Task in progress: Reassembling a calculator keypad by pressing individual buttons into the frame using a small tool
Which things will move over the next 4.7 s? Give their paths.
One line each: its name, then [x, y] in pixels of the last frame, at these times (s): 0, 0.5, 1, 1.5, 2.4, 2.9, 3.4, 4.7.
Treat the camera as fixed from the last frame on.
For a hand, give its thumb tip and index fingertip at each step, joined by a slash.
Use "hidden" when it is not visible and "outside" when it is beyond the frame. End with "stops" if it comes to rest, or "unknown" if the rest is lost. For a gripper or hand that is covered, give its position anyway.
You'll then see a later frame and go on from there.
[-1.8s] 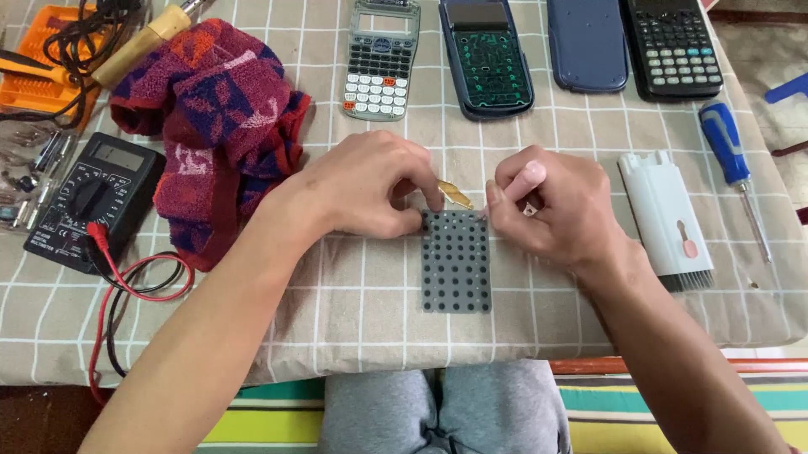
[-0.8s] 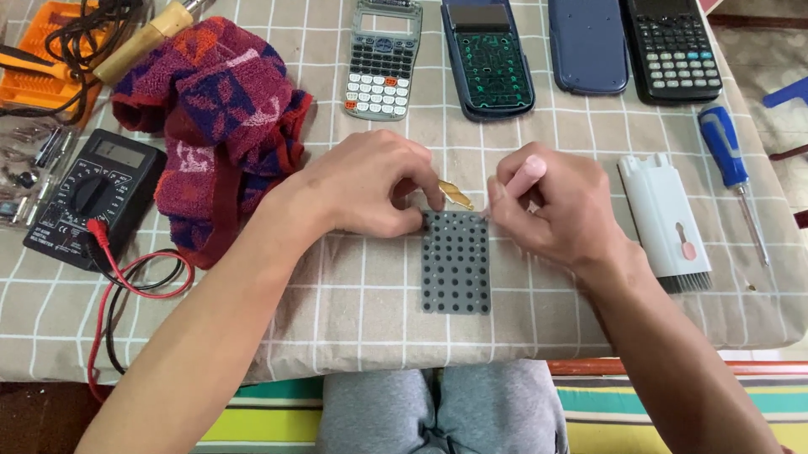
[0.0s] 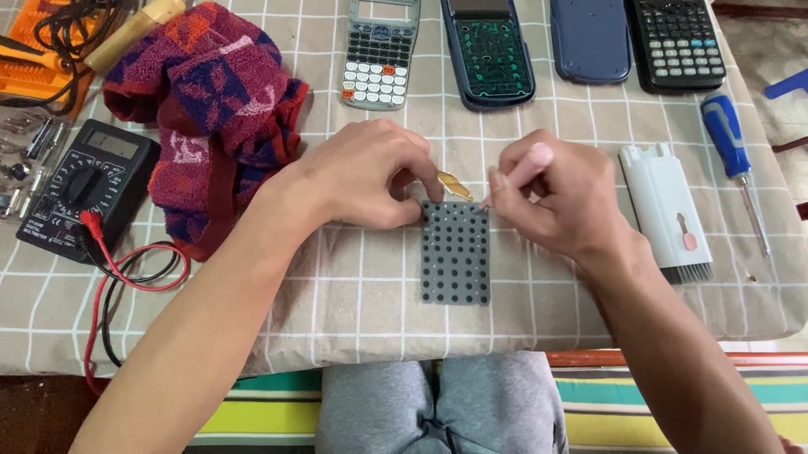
right hand: [492, 168]/[508, 188] [493, 159]/[504, 182] [501, 159]/[515, 185] [492, 160]/[501, 190] [510, 157]/[517, 184] [496, 160]/[503, 179] [509, 147]/[512, 175] [509, 147]/[514, 169]

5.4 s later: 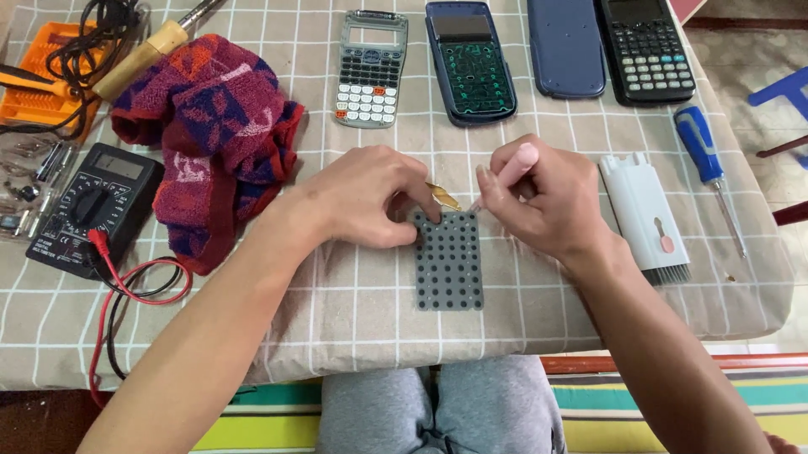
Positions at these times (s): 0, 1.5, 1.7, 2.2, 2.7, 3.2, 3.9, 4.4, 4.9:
pink pen-shaped cleaning tool: [506, 177] [498, 186] [495, 190] [497, 185] [504, 177] [508, 175] stops
left hand: [407, 228]/[443, 216] [421, 244]/[464, 233] stops
right hand: [482, 169]/[495, 187] [488, 164]/[489, 193] [477, 178]/[484, 197] [479, 176]/[489, 196] [485, 168]/[491, 185] [486, 167]/[499, 191] [486, 164]/[495, 183] [511, 143]/[505, 178] [492, 156]/[506, 180]

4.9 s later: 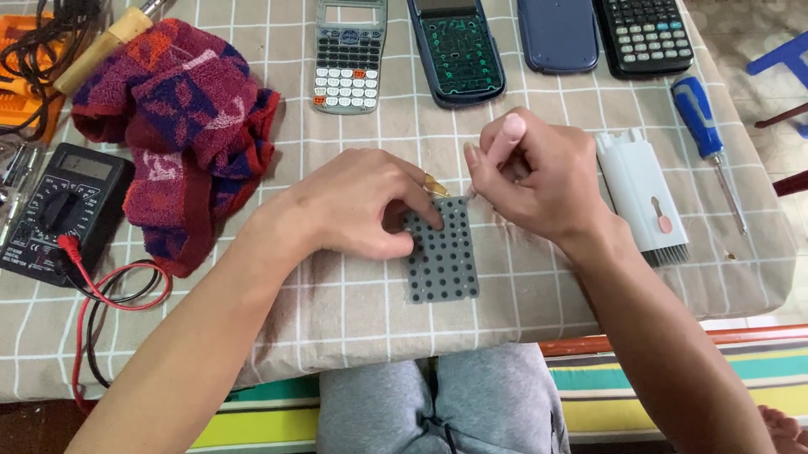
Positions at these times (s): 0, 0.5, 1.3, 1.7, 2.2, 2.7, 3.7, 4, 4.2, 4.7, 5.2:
right hand: [477, 139]/[494, 164] [473, 142]/[488, 169] [480, 141]/[494, 169] [470, 147]/[487, 176] [469, 151]/[492, 180] [469, 149]/[490, 175] [470, 135]/[490, 154] [475, 145]/[488, 165] [479, 146]/[496, 166] [465, 151]/[482, 175] [469, 147]/[492, 170]

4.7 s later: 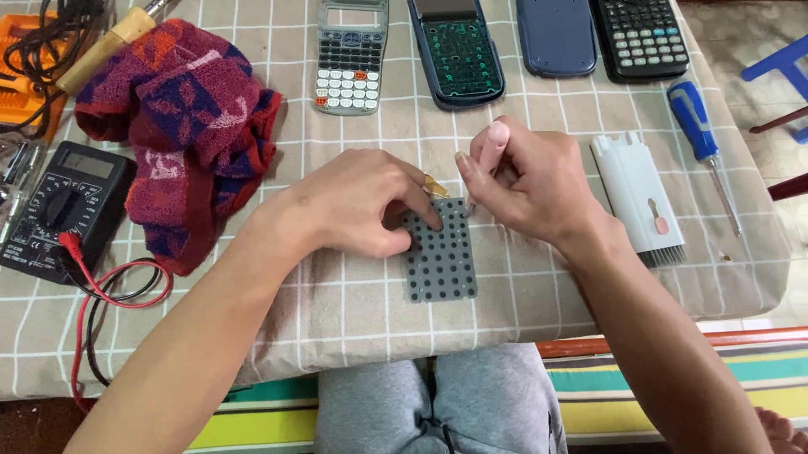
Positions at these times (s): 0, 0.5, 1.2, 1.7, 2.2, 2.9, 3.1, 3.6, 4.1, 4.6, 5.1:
pink pen-shaped cleaning tool: [487, 160] [495, 154] [492, 156] [502, 145] [508, 145] [506, 151] [499, 154] [493, 153] [486, 158] [490, 154] [497, 149]
gray rubber keypad membrane: [439, 248] [442, 249] [442, 249] [453, 245] [455, 251] [452, 247] stops
left hand: [403, 231]/[448, 225] [403, 231]/[448, 225] [403, 230]/[448, 225] [407, 233]/[452, 222] [412, 229]/[439, 222] [401, 218]/[413, 204] [399, 216]/[411, 202] [400, 218]/[410, 204] [393, 221]/[407, 206] [398, 219]/[410, 205] [392, 208]/[404, 208]
right hand: [466, 151]/[483, 175] [470, 148]/[493, 170] [469, 147]/[489, 171] [479, 140]/[490, 149] [478, 143]/[482, 134] [475, 145]/[495, 158] [465, 150]/[486, 163] [460, 149]/[477, 159] [454, 154]/[469, 165] [458, 148]/[478, 161] [466, 136]/[485, 154]

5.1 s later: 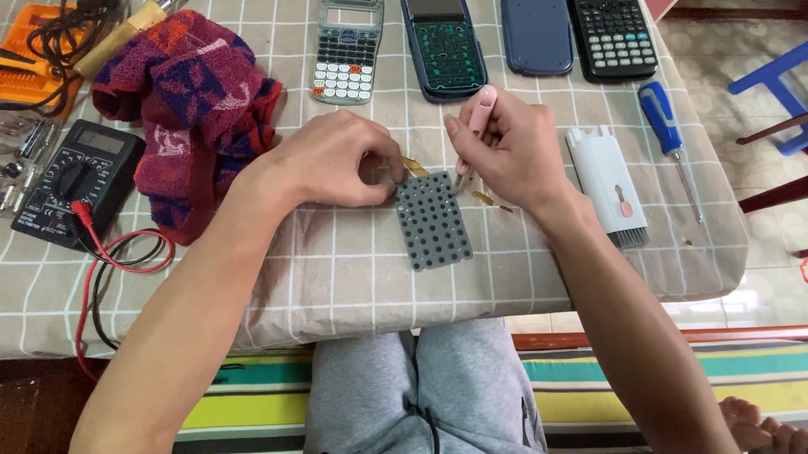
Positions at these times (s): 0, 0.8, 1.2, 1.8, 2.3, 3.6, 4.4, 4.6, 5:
left hand: [381, 185]/[392, 187] [385, 195]/[399, 184] [383, 196]/[398, 186] [426, 251]/[447, 246] [415, 250]/[433, 251] [405, 227]/[441, 217] stops
right hand: [448, 120]/[464, 136] [452, 129]/[461, 141] [449, 129]/[461, 141] [456, 126]/[468, 138] [452, 126]/[465, 141] [446, 137]/[458, 154] [446, 135]/[459, 149] [444, 137]/[459, 153] [446, 129]/[459, 147]

